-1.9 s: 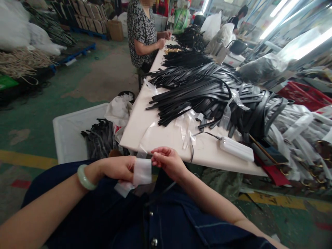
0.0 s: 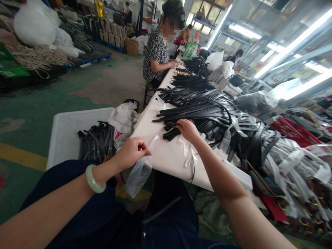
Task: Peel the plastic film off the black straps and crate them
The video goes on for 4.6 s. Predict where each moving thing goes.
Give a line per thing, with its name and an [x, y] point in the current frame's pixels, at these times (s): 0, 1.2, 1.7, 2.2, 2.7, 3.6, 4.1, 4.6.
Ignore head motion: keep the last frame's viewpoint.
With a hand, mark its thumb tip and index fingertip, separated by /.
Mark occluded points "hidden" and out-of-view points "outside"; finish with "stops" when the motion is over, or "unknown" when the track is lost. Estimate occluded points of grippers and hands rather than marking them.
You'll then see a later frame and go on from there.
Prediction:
clear plastic sleeve: [138, 176] [136, 169] [147, 177] [119, 165] [148, 170] [139, 176] [142, 168] [162, 154]
black strap: [174, 130] [178, 143] [180, 149] [163, 169] [168, 164] [166, 163] [150, 164] [157, 156]
left hand: [151, 153]/[145, 154] [149, 157]/[146, 160] [145, 170]/[144, 175] [150, 170]/[147, 174] [159, 165]/[155, 168] [163, 161]/[158, 165] [166, 161]/[164, 162] [155, 165]/[148, 168]
right hand: [176, 127]/[175, 127] [162, 157]/[166, 154] [158, 170]/[163, 170] [162, 175]/[168, 170] [170, 164]/[175, 166] [191, 143]/[176, 146] [176, 146]/[164, 141] unknown

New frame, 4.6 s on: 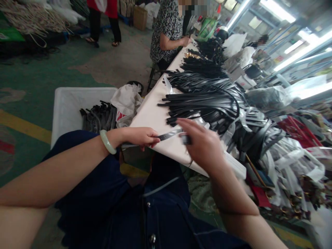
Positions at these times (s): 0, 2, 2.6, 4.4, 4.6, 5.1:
clear plastic sleeve: [166, 136] [92, 111] hidden hidden hidden hidden
black strap: [161, 138] [94, 107] hidden hidden hidden hidden
clear plastic sleeve: hidden hidden hidden [94, 160] [117, 162] [134, 154]
black strap: hidden hidden hidden hidden [181, 119] [203, 134]
left hand: [159, 146]/[151, 148] [86, 118]/[82, 123] [173, 143]/[172, 140] [120, 95]/[119, 96] [155, 119]/[153, 118] [163, 131]/[157, 130]

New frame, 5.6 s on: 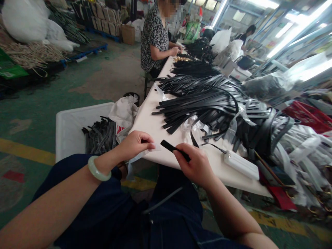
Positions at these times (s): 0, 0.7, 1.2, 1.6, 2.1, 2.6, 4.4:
clear plastic sleeve: [135, 158] [133, 163] [140, 169] [152, 158] [146, 161] [152, 144] [168, 134]
black strap: [194, 140] [198, 144] [195, 138] [196, 140] [180, 138] [171, 140] [168, 134]
left hand: [156, 148]/[153, 150] [158, 151]/[156, 152] [155, 149]/[155, 152] [157, 155]/[156, 159] [163, 151]/[159, 154] [160, 141]/[157, 141] [151, 143]/[146, 149]
right hand: [175, 154]/[175, 155] [168, 156]/[169, 158] [174, 160]/[175, 157] [171, 158]/[179, 161] [165, 154]/[170, 152] [178, 142]/[182, 142] [220, 125]/[203, 122]

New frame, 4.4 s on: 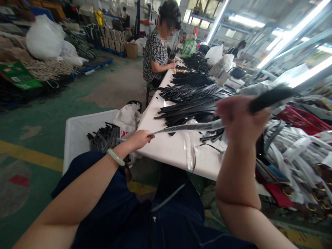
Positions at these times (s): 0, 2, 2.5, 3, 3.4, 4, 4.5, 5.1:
clear plastic sleeve: [169, 130] [77, 211] hidden hidden hidden hidden hidden hidden
black strap: [169, 130] [77, 211] hidden hidden hidden hidden hidden hidden
clear plastic sleeve: hidden hidden hidden [187, 139] [187, 141] [169, 154] [148, 170] [158, 166]
left hand: [154, 140]/[150, 146] [78, 216]/[82, 228] [101, 137]/[98, 137] [173, 152]/[180, 149] [180, 156]/[189, 149] unknown
right hand: [203, 117]/[193, 116] [104, 122]/[104, 127] [158, 133]/[157, 129] [189, 156]/[186, 148] [188, 153]/[189, 144] [181, 138]/[175, 126] [162, 139]/[160, 130] [159, 141]/[156, 148]

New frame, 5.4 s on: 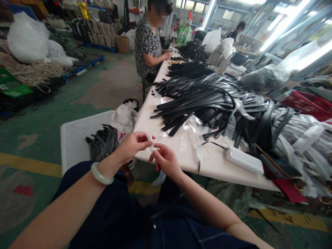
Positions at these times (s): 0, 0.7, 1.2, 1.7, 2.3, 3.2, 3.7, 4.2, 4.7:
clear plastic sleeve: [157, 166] [153, 143] [155, 165] [141, 157] [127, 165] [137, 163] [135, 170] [138, 168] [137, 165]
black strap: hidden hidden hidden [177, 129] [182, 123] [206, 149] [204, 141] [204, 147] [192, 138]
left hand: [155, 144]/[152, 143] [155, 146]/[150, 148] [156, 147]/[154, 150] [154, 139]/[152, 139] [148, 147]/[142, 149] [149, 155]/[143, 156] [148, 151]/[147, 154] [147, 147]/[146, 147] [149, 151]/[150, 155]
right hand: [153, 150]/[150, 149] [154, 150]/[158, 149] [151, 153]/[154, 150] [170, 130]/[173, 135] [172, 137]/[172, 145] [159, 154]/[161, 157] [156, 151]/[159, 154] [158, 152]/[160, 154] [164, 136]/[154, 138]

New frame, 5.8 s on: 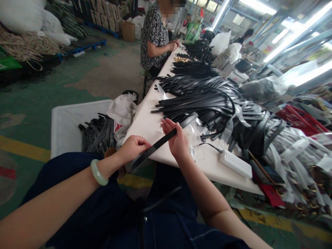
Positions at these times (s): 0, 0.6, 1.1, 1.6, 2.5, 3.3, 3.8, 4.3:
clear plastic sleeve: [139, 161] [134, 162] [135, 169] [167, 141] [149, 150] [82, 153] hidden hidden
black strap: [165, 139] [147, 153] [137, 166] [167, 141] [149, 150] [82, 153] hidden hidden
left hand: [153, 146]/[150, 151] [153, 145]/[151, 150] [158, 144]/[154, 150] [146, 151]/[141, 153] [149, 147]/[149, 145] [39, 196]/[32, 208] unknown
right hand: [171, 127]/[159, 125] [152, 144]/[146, 135] [155, 146]/[150, 137] [197, 131]/[189, 121] [156, 151]/[152, 146] [127, 112]/[127, 121] unknown

